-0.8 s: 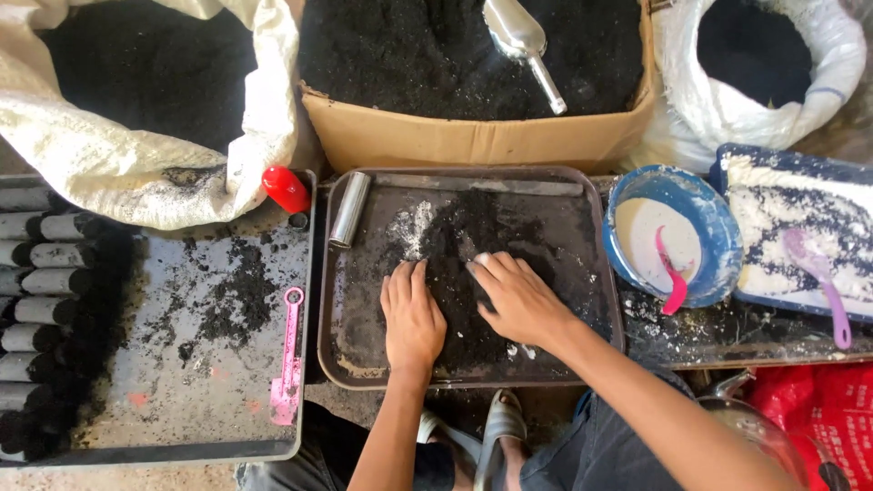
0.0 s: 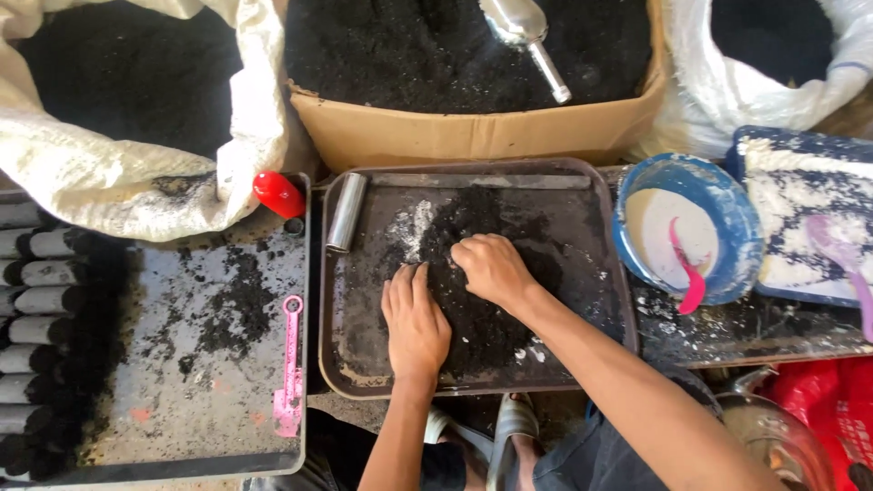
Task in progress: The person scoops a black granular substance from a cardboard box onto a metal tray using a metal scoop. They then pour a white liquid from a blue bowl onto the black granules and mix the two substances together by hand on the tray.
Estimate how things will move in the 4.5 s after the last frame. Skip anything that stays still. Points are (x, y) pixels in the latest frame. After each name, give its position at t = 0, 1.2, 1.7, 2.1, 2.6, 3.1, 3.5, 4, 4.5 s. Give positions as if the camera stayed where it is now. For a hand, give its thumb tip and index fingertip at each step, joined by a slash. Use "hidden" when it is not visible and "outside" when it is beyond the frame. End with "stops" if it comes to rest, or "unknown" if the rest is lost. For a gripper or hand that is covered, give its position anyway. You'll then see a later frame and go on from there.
left hand: (428, 300)/(425, 267) (426, 304)/(423, 266) (427, 301)/(428, 263) (464, 242)/(450, 199) (444, 291)/(412, 250) (447, 298)/(397, 257) (441, 292)/(392, 255) stops
right hand: (469, 275)/(464, 262) (474, 276)/(469, 276) (470, 264)/(480, 274) (485, 248)/(483, 232) (459, 284)/(456, 230) (467, 285)/(468, 206) (440, 238)/(437, 199) (454, 259)/(448, 243) (420, 225)/(425, 221)

